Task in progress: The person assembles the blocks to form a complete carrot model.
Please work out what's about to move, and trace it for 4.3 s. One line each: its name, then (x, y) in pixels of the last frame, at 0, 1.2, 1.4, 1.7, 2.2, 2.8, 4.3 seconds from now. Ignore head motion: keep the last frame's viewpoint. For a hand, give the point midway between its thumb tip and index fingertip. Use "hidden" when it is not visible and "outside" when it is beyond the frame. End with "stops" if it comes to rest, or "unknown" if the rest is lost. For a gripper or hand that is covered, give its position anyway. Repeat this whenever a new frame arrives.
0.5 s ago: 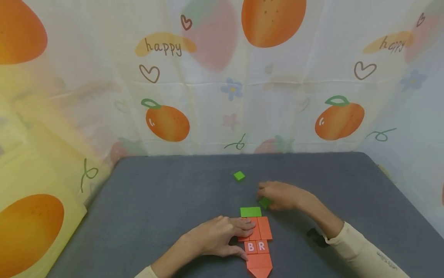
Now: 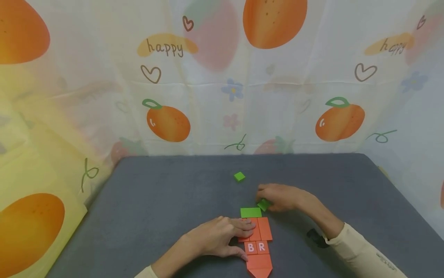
small green square block: (239, 177) (239, 177) (239, 177) (239, 177) (239, 177) (239, 177) (232, 207)
left hand: (248, 243) (248, 243) (248, 244) (247, 244) (247, 246) (248, 239) (230, 207)
right hand: (258, 206) (257, 206) (257, 206) (258, 207) (262, 233) stops

